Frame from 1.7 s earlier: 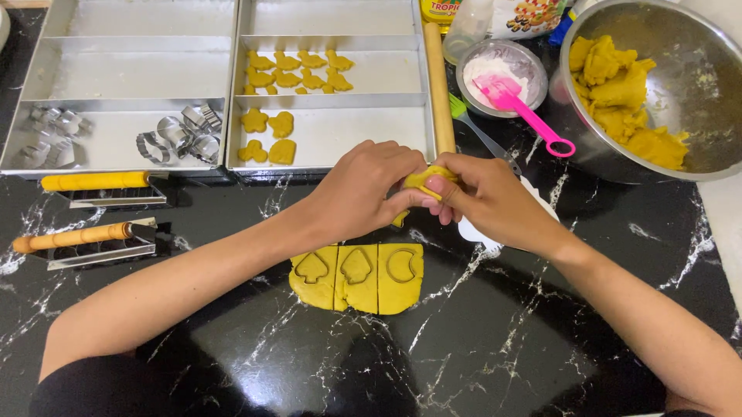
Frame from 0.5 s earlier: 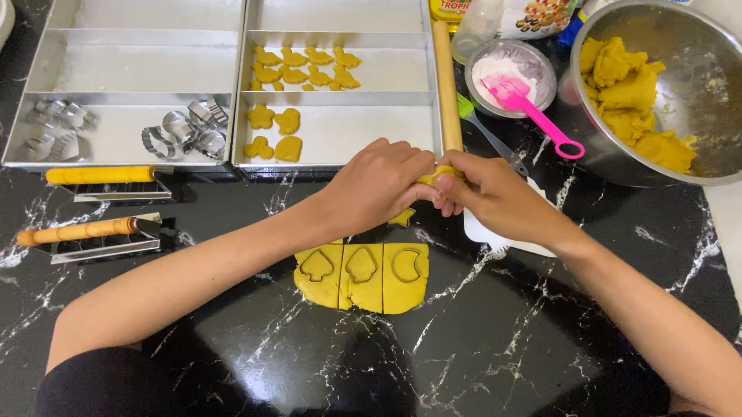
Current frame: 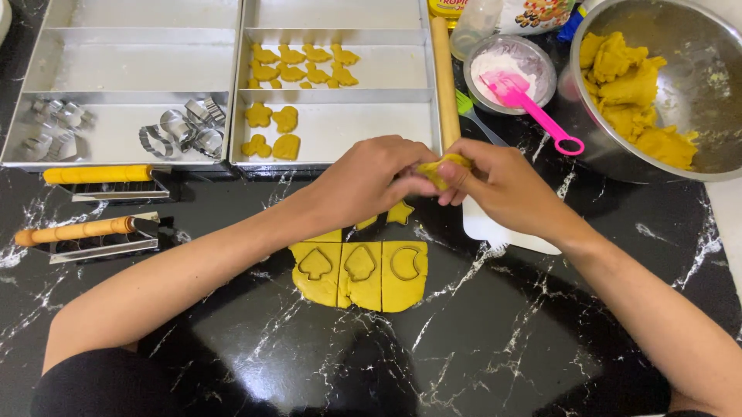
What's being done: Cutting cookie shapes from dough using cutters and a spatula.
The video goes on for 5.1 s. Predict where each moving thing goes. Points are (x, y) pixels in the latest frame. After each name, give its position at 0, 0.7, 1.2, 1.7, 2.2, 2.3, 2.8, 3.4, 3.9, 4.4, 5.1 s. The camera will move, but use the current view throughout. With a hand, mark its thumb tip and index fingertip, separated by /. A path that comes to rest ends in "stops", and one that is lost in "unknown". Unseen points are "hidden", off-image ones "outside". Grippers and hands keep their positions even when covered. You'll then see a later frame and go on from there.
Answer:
small lump of yellow dough: (442, 170) (456, 167) (468, 168) (480, 179) (471, 180) (465, 169) (458, 168) (467, 166) (454, 192) (443, 217) (437, 212)
left hand: (431, 192)/(435, 168) (431, 215)/(416, 153) (424, 192)/(404, 135) (426, 185)/(396, 143) (424, 184)/(399, 149) (425, 182)/(400, 149) (423, 186)/(399, 159) (424, 191)/(404, 166) (421, 190)/(404, 165) (390, 224)/(397, 200) (384, 227)/(387, 207)
right hand: (442, 168)/(439, 178) (439, 185)/(438, 172) (444, 187)/(445, 179) (474, 129)/(476, 172) (460, 143)/(460, 158) (437, 184)/(451, 160) (442, 176)/(436, 188) (440, 161)/(449, 187) (445, 161)/(470, 201) (436, 237)/(432, 205) (421, 216)/(431, 207)

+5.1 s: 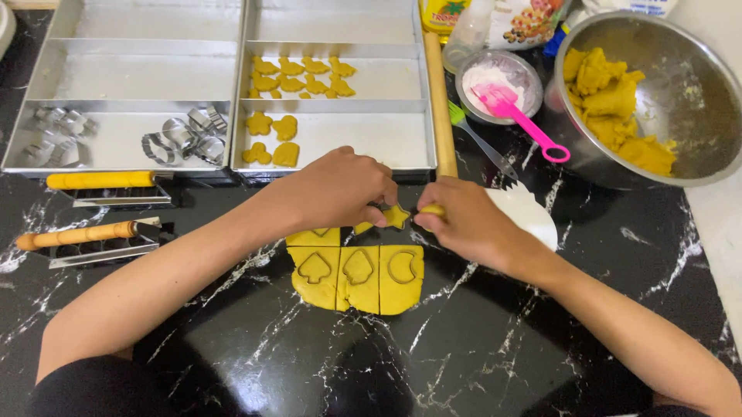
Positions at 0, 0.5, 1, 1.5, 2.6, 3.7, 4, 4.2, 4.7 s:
left hand: (380, 231)/(383, 211) (383, 229)/(385, 210) (384, 228)/(387, 210) (382, 227)/(385, 211) (338, 224)/(347, 201) (317, 239)/(306, 218) (319, 237)/(309, 220) (318, 238)/(310, 225) (296, 228)/(301, 206)
right hand: (416, 220)/(426, 211) (418, 224)/(431, 212) (423, 224)/(436, 215) (432, 223)/(436, 217) (419, 217)/(427, 199) (334, 210)/(332, 203) (341, 209)/(333, 201) (341, 199)/(327, 191) (352, 182)/(343, 185)

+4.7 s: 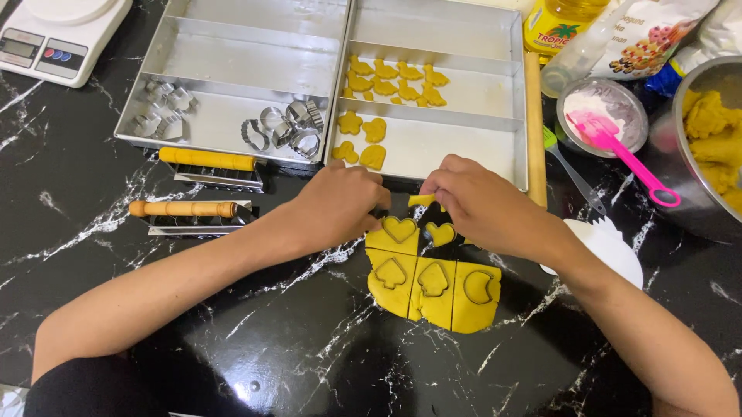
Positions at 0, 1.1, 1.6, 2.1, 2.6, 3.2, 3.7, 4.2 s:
flat yellow dough offcut: (393, 237) (394, 239) (395, 240) (399, 241) (406, 238) (414, 217) (425, 210) (507, 229)
left hand: (374, 231)/(382, 210) (377, 238)/(375, 220) (382, 238)/(374, 208) (392, 233)/(385, 219) (401, 248)/(402, 219) (417, 226)/(412, 197) (419, 216)/(418, 182) (497, 233)/(508, 206)
right hand: (442, 195)/(430, 196) (439, 216)/(427, 223) (417, 240)/(412, 217) (418, 240)/(412, 219) (426, 222)/(419, 216) (432, 247)/(427, 224) (442, 236)/(444, 223) (529, 241)/(534, 230)

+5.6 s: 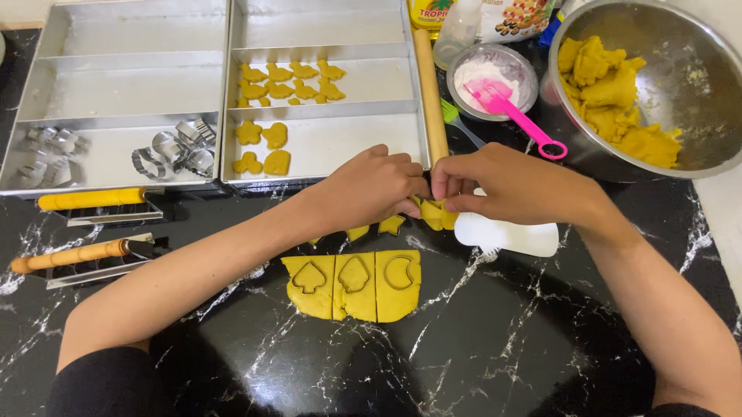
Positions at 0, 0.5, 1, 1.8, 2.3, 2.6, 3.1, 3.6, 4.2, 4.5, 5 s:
small lump of yellow dough: (443, 218) (438, 216) (433, 213) (431, 207) (414, 183) (409, 177) (407, 180) (399, 180) (395, 175) (391, 178) (383, 182)
left hand: (416, 221)/(420, 199) (416, 222)/(417, 201) (419, 219)/(408, 201) (414, 210)/(408, 198) (436, 218)/(419, 135) (419, 192)/(414, 148) (416, 195)/(410, 179) (423, 189)/(418, 190) (409, 150)/(408, 188) (405, 153)/(399, 196) (402, 154)/(412, 179)
right hand: (448, 208)/(448, 198) (444, 220)/(445, 203) (434, 221)/(447, 215) (435, 213)/(451, 209) (411, 175)/(410, 180) (410, 171)/(401, 172) (426, 176)/(425, 174) (424, 175)/(421, 177) (437, 149)/(426, 166) (436, 151)/(428, 167) (438, 147)/(430, 172)

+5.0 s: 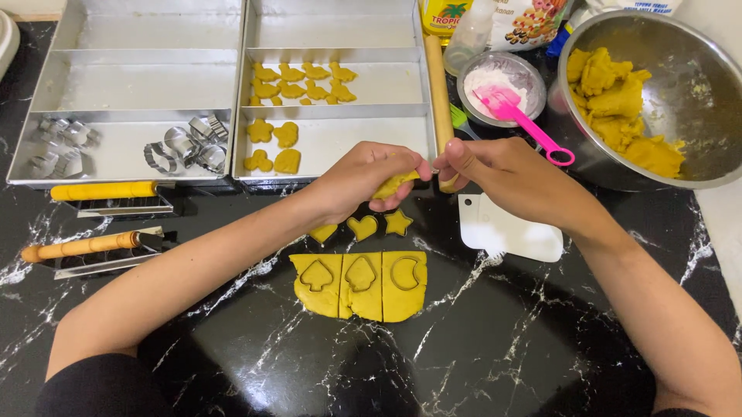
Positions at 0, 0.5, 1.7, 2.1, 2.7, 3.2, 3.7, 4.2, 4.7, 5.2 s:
small lump of yellow dough: (394, 183) (379, 159) (397, 156) (423, 157) (473, 167) (447, 168) (410, 149) (374, 149) (381, 168) (381, 175)
left hand: (415, 156)/(423, 181) (385, 111)/(363, 171) (409, 135)/(424, 150) (380, 119)/(410, 127) (396, 129)/(413, 112) (438, 188)/(434, 126) (427, 166)/(432, 121) (406, 134)/(422, 129) (383, 116)/(400, 166) (389, 132)/(391, 180)
right hand: (451, 150)/(440, 175) (439, 162)/(431, 171) (438, 156)/(444, 154) (440, 145)/(431, 119) (474, 103)/(468, 160) (484, 106)/(431, 150) (492, 104)/(438, 115) (485, 104)/(446, 108) (445, 201)/(466, 169) (449, 198)/(455, 147)

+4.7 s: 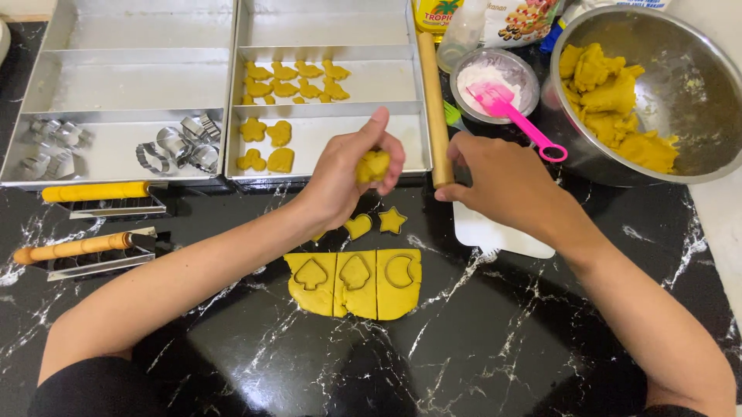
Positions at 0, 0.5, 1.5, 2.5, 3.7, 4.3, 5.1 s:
small lump of yellow dough: (373, 166) (374, 172) (443, 200) stops
tiny yellow dough scrap: hidden hidden hidden (417, 261) (411, 239) hidden hidden
left hand: (375, 113)/(394, 164) (382, 130)/(385, 178) (403, 251)/(416, 236) (373, 317)/(387, 286) (377, 293)/(366, 274) (377, 266)/(384, 241) (379, 264)/(384, 249)
right hand: (440, 198)/(460, 165) (444, 195)/(449, 144) (465, 232)/(462, 198) (422, 267)/(409, 245) (417, 243)/(416, 235) (450, 202)/(458, 196) (422, 248)/(430, 228)

